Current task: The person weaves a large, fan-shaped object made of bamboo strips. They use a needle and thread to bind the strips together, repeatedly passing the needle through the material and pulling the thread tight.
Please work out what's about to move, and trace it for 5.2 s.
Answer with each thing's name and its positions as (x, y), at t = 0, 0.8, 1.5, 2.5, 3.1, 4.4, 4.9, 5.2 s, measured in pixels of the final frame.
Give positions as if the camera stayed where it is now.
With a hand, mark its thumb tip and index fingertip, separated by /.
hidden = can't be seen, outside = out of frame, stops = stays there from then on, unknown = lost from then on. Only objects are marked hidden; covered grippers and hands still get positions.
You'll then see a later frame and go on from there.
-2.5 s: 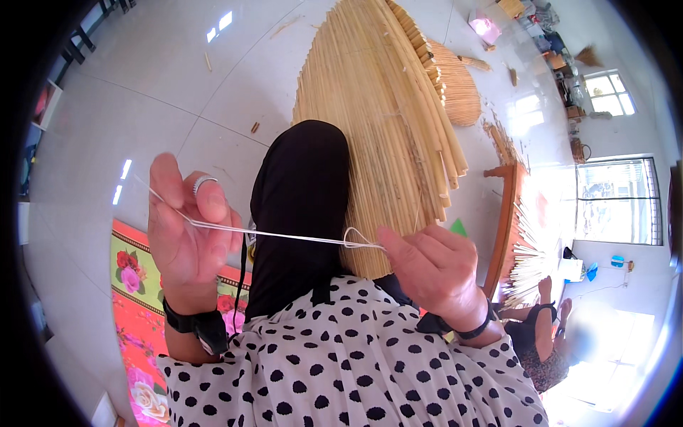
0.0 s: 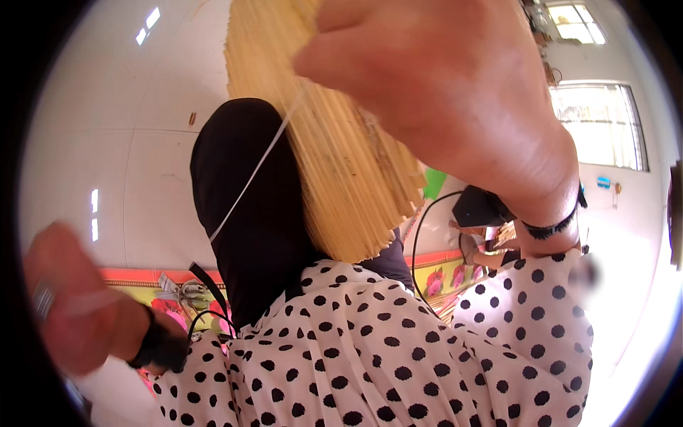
fan-shaped woven bamboo panel: (326, 123) (326, 123) (326, 123) (326, 123) (273, 73) (265, 74) stops
needle with white thread: (253, 176) (363, 160) (367, 160) (370, 155) (281, 195) hidden hidden hidden
left hand: (81, 293)/(73, 266) (335, 181)/(351, 167) (334, 181)/(352, 167) (333, 172)/(342, 163) (263, 204)/(275, 188) (241, 202)/(246, 181) (238, 214)/(232, 167) (230, 219)/(209, 158)
right hand: (379, 76)/(337, 38) (380, 71)/(350, 44) (374, 70)/(346, 43) (413, 64)/(339, 34) (359, 200)/(345, 148) (353, 212)/(345, 175) stops

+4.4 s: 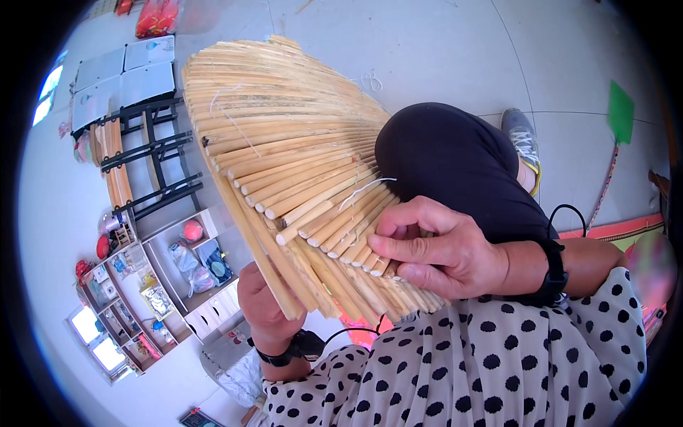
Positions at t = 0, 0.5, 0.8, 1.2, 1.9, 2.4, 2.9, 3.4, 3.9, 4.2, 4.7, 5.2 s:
fan-shaped woven bamboo panel: (299, 165) (298, 165) (295, 166) (297, 164) (295, 166) (295, 167) (294, 168) (296, 166) (293, 169) (296, 158) (292, 155) (308, 88)
left hand: (312, 275)/(305, 268) (317, 279)/(302, 255) (316, 280)/(289, 252) (316, 284)/(306, 261) (314, 282)/(305, 265) (318, 282)/(305, 262) (334, 283)/(320, 263) (334, 283)/(325, 261) (341, 285)/(329, 252) (237, 263)/(201, 239) (227, 170)/(238, 143) (231, 144)/(222, 136)
right hand: (400, 273)/(374, 247) (399, 272)/(374, 245) (395, 277)/(368, 250) (400, 279)/(375, 245) (396, 280)/(368, 249) (396, 280)/(368, 248) (401, 279)/(371, 249) (405, 276)/(368, 244) (399, 302)/(370, 243) (404, 300)/(373, 235) (414, 254)/(359, 213) (394, 137)/(330, 81)

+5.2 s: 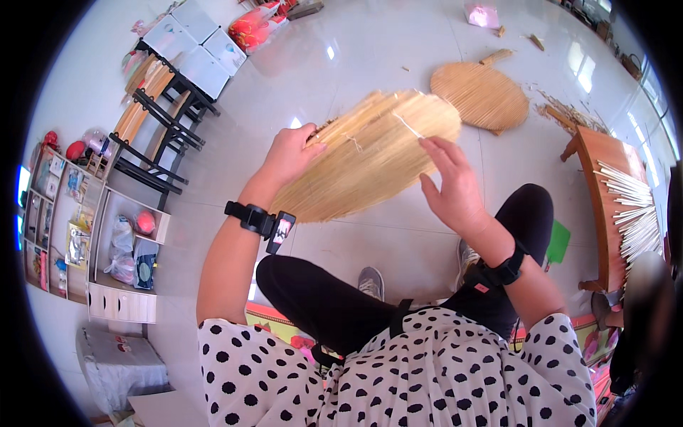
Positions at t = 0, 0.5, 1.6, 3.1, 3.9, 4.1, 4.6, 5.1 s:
fan-shaped woven bamboo panel: (368, 155) (380, 119) (444, 186) (441, 185) (429, 180) (428, 179) (427, 172) (419, 174)
dark metal pliers: hidden hidden hidden (326, 344) (326, 234) (413, 236) (448, 235) (449, 242)
left hand: (325, 146)/(317, 139) (355, 143)/(346, 148) (444, 322)/(443, 272) (333, 349)/(323, 354) (331, 245)/(343, 236) (414, 261)/(411, 256) (447, 261)/(442, 252) (448, 265)/(441, 255)
right hand: (430, 176)/(427, 139) (400, 160)/(395, 134) (468, 249)/(482, 243) (491, 222)/(512, 204) (468, 231)/(480, 228) (466, 218)/(478, 215) (463, 219)/(476, 214) (454, 228)/(464, 219)

